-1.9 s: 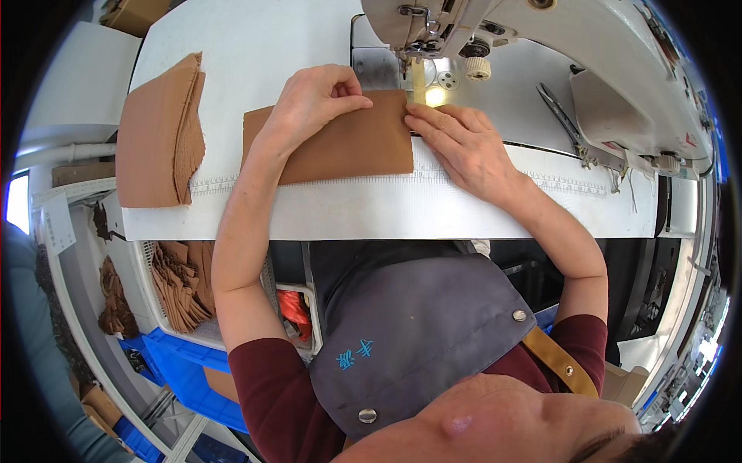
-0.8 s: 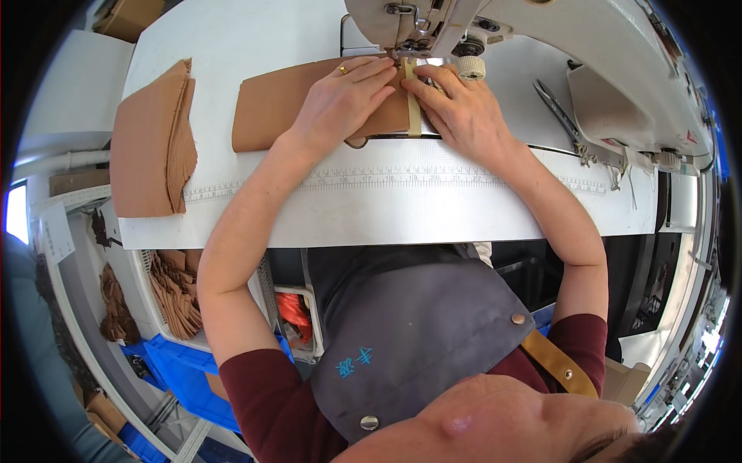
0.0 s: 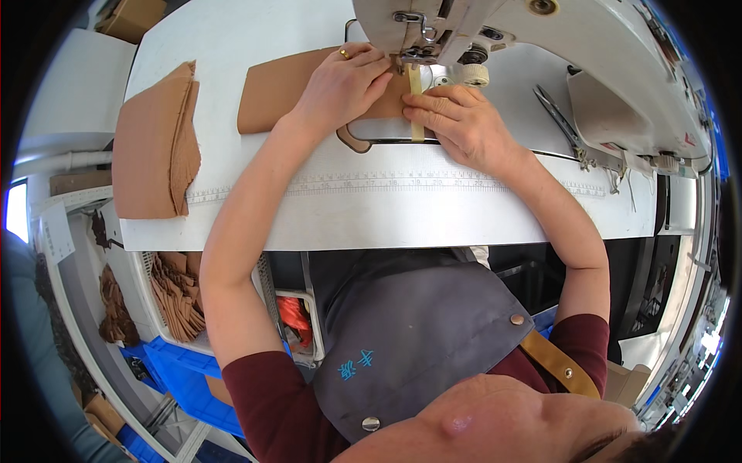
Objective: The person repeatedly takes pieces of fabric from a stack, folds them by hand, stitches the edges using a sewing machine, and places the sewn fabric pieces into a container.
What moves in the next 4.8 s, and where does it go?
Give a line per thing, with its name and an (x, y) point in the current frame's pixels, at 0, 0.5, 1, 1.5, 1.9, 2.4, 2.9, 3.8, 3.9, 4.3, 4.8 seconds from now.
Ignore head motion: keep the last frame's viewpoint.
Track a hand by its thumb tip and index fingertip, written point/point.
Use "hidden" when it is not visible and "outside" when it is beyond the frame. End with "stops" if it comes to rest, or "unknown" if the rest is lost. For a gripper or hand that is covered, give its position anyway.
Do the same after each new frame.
brown fabric piece: (322, 87) (321, 53) (324, 59) (302, 87) (325, 214) (332, 151) (332, 157) (331, 155) (331, 152) (329, 133) (328, 124)
left hand: (385, 76)/(386, 62) (381, 44)/(380, 40) (369, 50)/(375, 35) (286, 123)/(290, 97) (320, 190)/(317, 149) (325, 127)/(307, 90) (380, 114)/(372, 103) (380, 116)/(387, 105) (382, 124)/(393, 111) (392, 115)/(394, 94) (391, 100)/(393, 78)
right hand: (431, 127)/(409, 112) (435, 95)/(415, 74) (425, 96)/(414, 80) (424, 95)/(418, 81) (436, 85)/(428, 66) (462, 210)/(444, 192) (433, 225)/(414, 198) (450, 211)/(420, 183) (450, 211)/(421, 183) (434, 119)/(408, 96) (430, 107)/(409, 81)

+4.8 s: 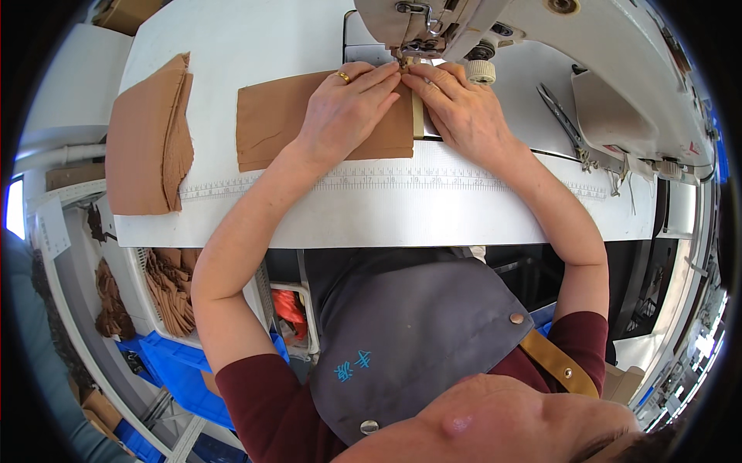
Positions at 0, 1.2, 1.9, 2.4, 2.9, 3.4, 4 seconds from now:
brown fabric piece: (325, 117) (323, 54) (323, 60) (287, 35) (272, 133) (276, 146) (181, 265)
metal thread snips: (561, 116) (561, 116) (561, 116) (561, 116) (560, 122) (403, 85) (520, 96)
left hand: (391, 93)/(393, 71) (379, 39)/(382, 28) (368, 30)/(373, 13) outside (258, 86)/(260, 74) (261, 103)/(264, 96) (126, 296)/(127, 289)
right hand: (430, 102)/(409, 74) (435, 97)/(416, 78) (428, 105)/(414, 88) (437, 103)/(424, 85) (551, 108)/(552, 92) (379, 98)/(370, 75) (511, 81)/(507, 62)

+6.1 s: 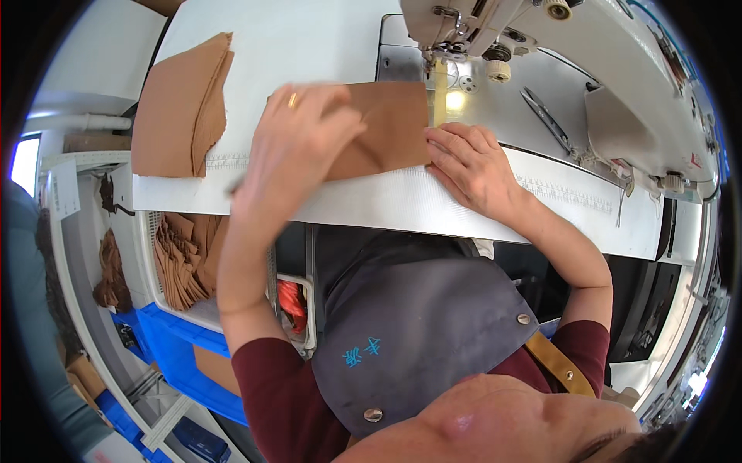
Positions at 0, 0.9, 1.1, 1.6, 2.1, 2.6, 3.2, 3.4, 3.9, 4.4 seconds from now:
brown fabric piece: (348, 132) (352, 125) (352, 125) (348, 122) (350, 104) (351, 93) (353, 88) (352, 87) (355, 60) (355, 45)
left hand: (358, 140)/(357, 130) (383, 95)/(365, 95) (385, 94)/(364, 93) (396, 106)/(390, 91) (409, 113)/(419, 89) (414, 94)/(422, 76) (417, 90)/(423, 71) (415, 92)/(423, 72) (411, 60)/(416, 51) (412, 42)/(413, 36)
right hand: (438, 168)/(428, 146) (451, 152)/(438, 130) (454, 148)/(440, 122) (441, 144)/(426, 119) (471, 99)/(468, 74) (448, 117)/(435, 89) (450, 112)/(438, 85) (453, 134)/(434, 112) (455, 110)/(439, 95) (458, 93)/(442, 74)

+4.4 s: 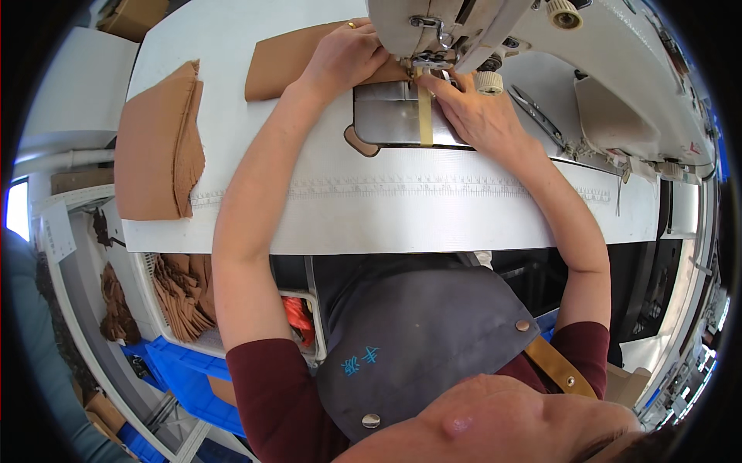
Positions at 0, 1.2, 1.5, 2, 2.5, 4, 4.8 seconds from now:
brown fabric piece: (328, 58) (329, 154) (329, 156) (329, 142) (332, 140) (334, 135) (335, 123)
left hand: (387, 46)/(388, 40) (327, 138)/(306, 108) (373, 145)/(373, 133) (397, 128)/(400, 110) (397, 116)/(399, 95) (397, 88)/(390, 82) (396, 102)/(403, 82)
right hand: (443, 97)/(424, 79) (471, 185)/(459, 167) (447, 213)/(428, 193) (431, 213)/(413, 184) (425, 223)/(408, 192) (437, 138)/(419, 114) (430, 107)/(419, 83)

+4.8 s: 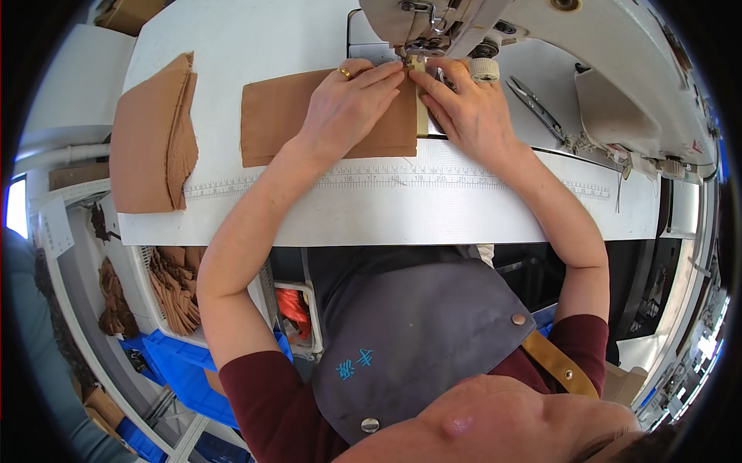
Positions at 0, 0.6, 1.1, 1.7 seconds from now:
brown fabric piece: (329, 113) (329, 107) (327, 67) (329, 56)
left hand: (391, 92)/(398, 72) (391, 89)/(398, 68) (388, 48)/(385, 39) (384, 42)/(383, 34)
right hand: (427, 97)/(416, 73) (436, 133)/(413, 116) (437, 107)/(415, 88) (439, 94)/(417, 75)

